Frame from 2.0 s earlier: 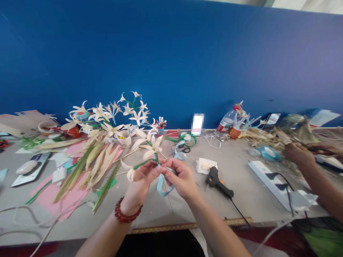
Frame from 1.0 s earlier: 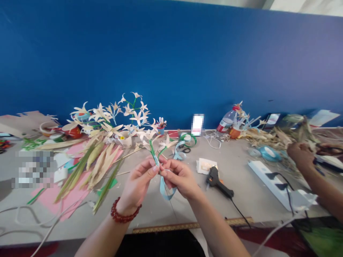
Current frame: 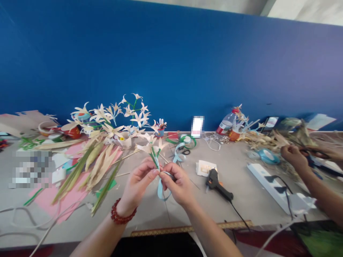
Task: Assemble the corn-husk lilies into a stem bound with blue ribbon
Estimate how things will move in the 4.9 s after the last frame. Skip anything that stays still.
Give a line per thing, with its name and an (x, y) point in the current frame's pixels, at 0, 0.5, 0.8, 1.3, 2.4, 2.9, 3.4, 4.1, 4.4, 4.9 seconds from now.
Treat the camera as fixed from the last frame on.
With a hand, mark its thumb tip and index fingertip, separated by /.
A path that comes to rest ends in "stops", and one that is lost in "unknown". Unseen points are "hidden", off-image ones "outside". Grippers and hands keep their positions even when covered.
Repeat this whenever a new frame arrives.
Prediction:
corn-husk lily sprig with green stems: (154, 154) (156, 154) (155, 154) (153, 153) (151, 157) (150, 157) (151, 157) (151, 157) (155, 158) (165, 156)
left hand: (157, 170)/(159, 169) (156, 169)/(158, 169) (154, 164)/(152, 163) (155, 163)/(151, 161) (154, 166)/(153, 163) (155, 165)/(154, 166) (156, 166)/(156, 164) (154, 166)/(153, 162) (156, 174)/(155, 171) (156, 174)/(158, 170)
right hand: (161, 172)/(163, 178) (163, 172)/(165, 179) (162, 172)/(164, 178) (161, 172)/(162, 177) (161, 170)/(164, 176) (161, 169)/(163, 175) (162, 171)/(164, 177) (162, 170)/(164, 176) (166, 175)/(166, 178) (173, 169)/(175, 173)

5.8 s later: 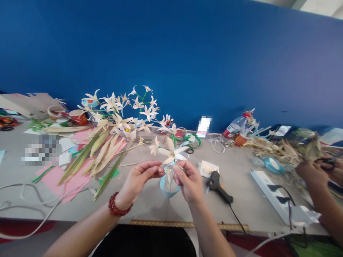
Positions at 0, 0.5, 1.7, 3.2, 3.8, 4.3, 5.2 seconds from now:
corn-husk lily sprig with green stems: (169, 152) (171, 150) (164, 149) (157, 151) (156, 154) (155, 155) (129, 161)
light blue ribbon: (166, 191) (166, 188) (165, 184) (170, 169) (179, 190) (174, 193) (165, 193)
left hand: (157, 167)/(160, 164) (158, 178)/(158, 172) (169, 168)/(168, 165) (163, 164)/(162, 163) (161, 170)/(161, 173) (159, 171)/(160, 173) (138, 176)/(143, 180)
right hand: (175, 166)/(177, 171) (176, 163)/(177, 168) (171, 165)/(171, 172) (170, 175)/(167, 177) (182, 179)/(175, 174) (171, 182)/(170, 184) (196, 142)/(195, 147)

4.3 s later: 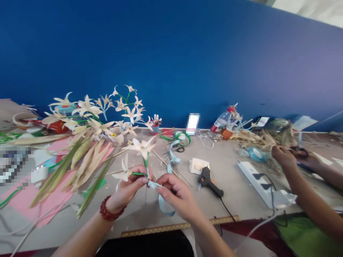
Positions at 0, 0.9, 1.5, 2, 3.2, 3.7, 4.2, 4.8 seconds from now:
corn-husk lily sprig with green stems: (141, 161) (110, 172) (107, 175) (107, 169) (144, 160) (145, 160) (146, 159) (147, 157)
light blue ribbon: (163, 200) (154, 201) (150, 202) (141, 197) (152, 200) (152, 202) (152, 203) (152, 206)
left hand: (146, 178)/(148, 180) (122, 188)/(128, 191) (120, 190)/(125, 192) (120, 184)/(125, 186) (150, 177)/(148, 177) (150, 176)/(150, 175) stops
right hand: (159, 189)/(159, 190) (184, 141)/(184, 146) (151, 150)/(150, 150) (136, 150)/(136, 149) (161, 173)/(163, 171) (157, 173)/(161, 175) stops

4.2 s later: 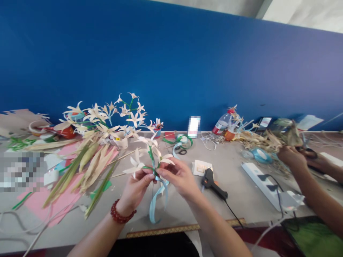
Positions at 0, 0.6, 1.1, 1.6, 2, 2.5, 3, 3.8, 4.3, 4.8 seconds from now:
light blue ribbon: (155, 200) (155, 202) (156, 204) (156, 204) (156, 204) (160, 205) (161, 206) (158, 207) stops
single corn-husk lily: (165, 161) (164, 159) (163, 159) (163, 159) (163, 159) (163, 158) (163, 159) (160, 158) (160, 157) (159, 155)
left hand: (153, 175)/(151, 173) (154, 176)/(152, 173) (154, 175)/(153, 173) (153, 175)/(155, 174) (153, 175)/(153, 175) (153, 175)/(155, 177) (154, 175)/(156, 178) (153, 175)/(153, 184) (154, 175)/(153, 184) (156, 173)/(157, 181)

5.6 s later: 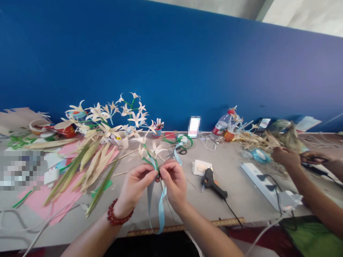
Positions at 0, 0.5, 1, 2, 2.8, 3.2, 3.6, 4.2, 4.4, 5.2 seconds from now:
single corn-husk lily: (156, 153) (152, 150) (152, 152) (149, 154) stops
left hand: (156, 171)/(156, 175) (155, 168)/(154, 169) (154, 168)/(155, 166) (155, 170)/(158, 170) stops
right hand: (164, 171)/(164, 172) (159, 174)/(156, 173) (160, 173)/(158, 176) (163, 176)/(161, 179) (163, 176)/(162, 179) (163, 177)/(162, 179) (163, 175)/(162, 178) (165, 179)/(164, 176) (189, 177)/(185, 174) (217, 190)/(214, 181)

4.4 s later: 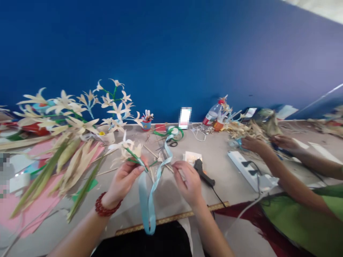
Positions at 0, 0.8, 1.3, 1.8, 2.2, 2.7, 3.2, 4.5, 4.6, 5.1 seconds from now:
light blue ribbon: (150, 201) (152, 198) (158, 194) (159, 190) (154, 191) (150, 195) stops
black hot glue gun: (202, 173) (203, 172) (213, 168) (219, 161) (202, 171) (169, 188) stops
small white printed card: (192, 158) (192, 158) (201, 156) (200, 166) (183, 173) stops
right hand: (178, 171)/(175, 168) (206, 179)/(204, 171) (215, 167)/(211, 168) (215, 166)/(217, 163) (205, 179)/(197, 176) (177, 202)/(169, 187) stops

